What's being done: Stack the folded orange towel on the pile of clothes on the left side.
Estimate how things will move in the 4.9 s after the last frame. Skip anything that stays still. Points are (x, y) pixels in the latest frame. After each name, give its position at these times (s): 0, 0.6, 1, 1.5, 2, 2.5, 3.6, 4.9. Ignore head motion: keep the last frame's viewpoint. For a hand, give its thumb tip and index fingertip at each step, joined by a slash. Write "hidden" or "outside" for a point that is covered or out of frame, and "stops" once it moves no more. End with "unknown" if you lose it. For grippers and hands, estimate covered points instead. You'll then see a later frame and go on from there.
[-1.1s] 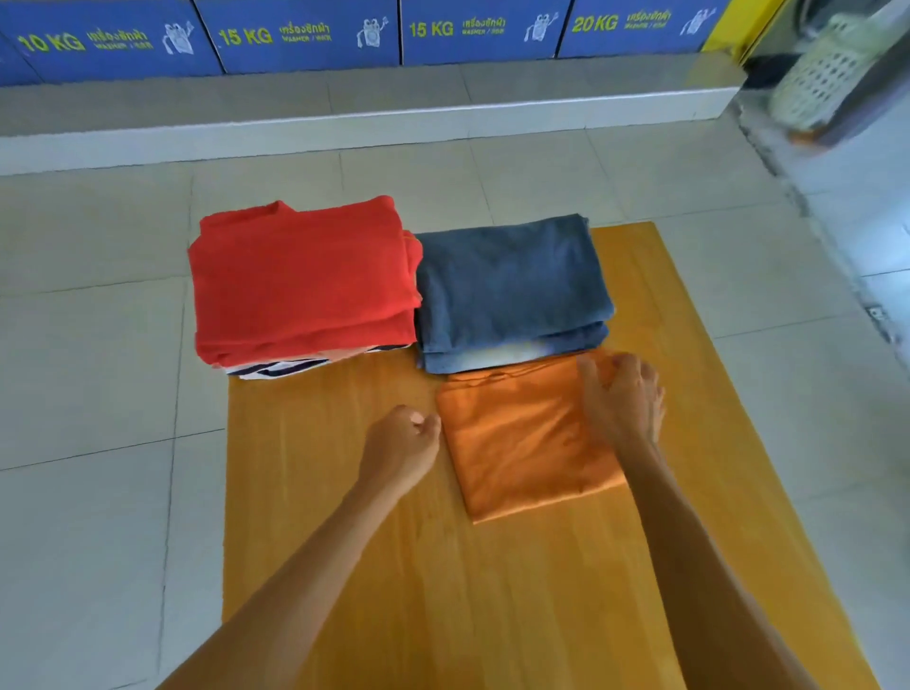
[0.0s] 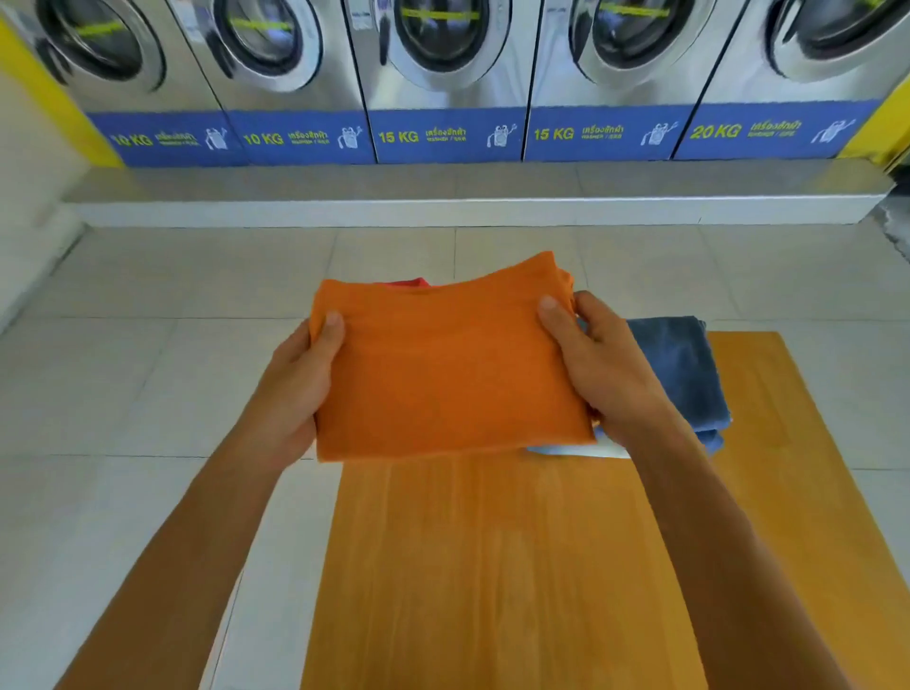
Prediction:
folded orange towel: (452, 364) (431, 333) (433, 330) (441, 330) (450, 331) (436, 329) (436, 335) (440, 339)
left hand: (342, 310)/(345, 310) (351, 295)/(344, 319) (358, 299)/(346, 312) (432, 306)/(433, 290) (406, 309)/(382, 286) (486, 318)/(475, 286) (482, 338)/(457, 297) (410, 321)/(387, 287)
right hand: (546, 295)/(536, 309) (499, 282)/(500, 298) (505, 286)/(524, 294) (453, 304)/(465, 285) (494, 295)/(507, 281) (516, 298)/(515, 314) (522, 309)/(531, 292) (473, 320)/(473, 288)

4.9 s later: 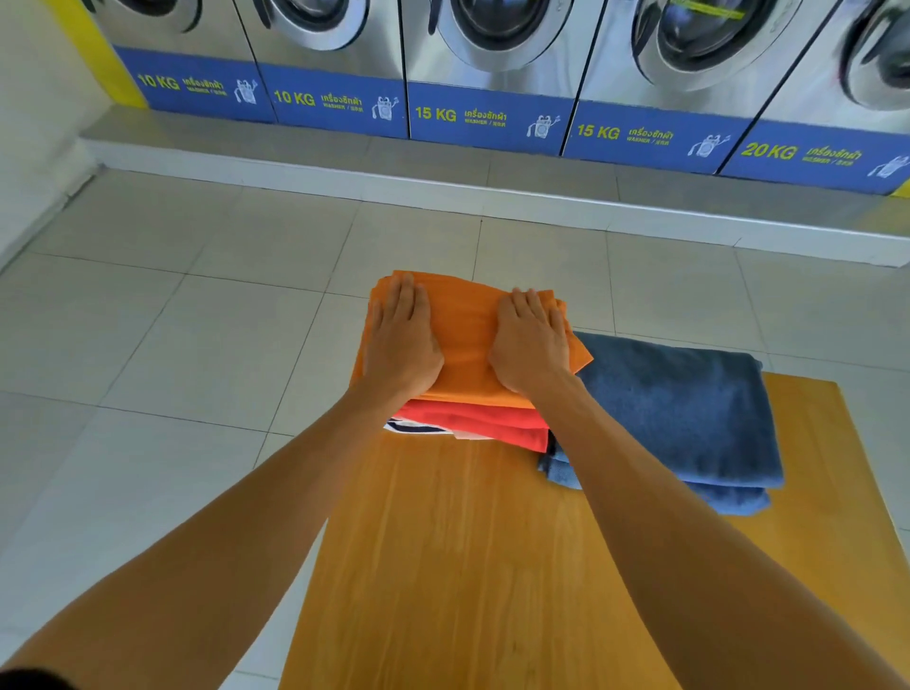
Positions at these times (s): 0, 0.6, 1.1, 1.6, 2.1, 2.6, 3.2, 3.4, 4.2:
left hand: (438, 321)/(417, 279) (463, 338)/(430, 290) (453, 327)/(427, 285) (482, 324)/(482, 280) (437, 291)/(417, 252) (566, 396)/(547, 341) (551, 430)/(542, 360) (535, 406)/(521, 343) (436, 304)/(420, 266)
right hand: (508, 328)/(512, 291) (493, 323)/(516, 299) (494, 323)/(519, 298) (496, 324)/(513, 299) (497, 320)/(509, 300) (542, 290)/(540, 292) (472, 279)/(492, 292) (486, 262)/(495, 273) (502, 323)/(525, 301)

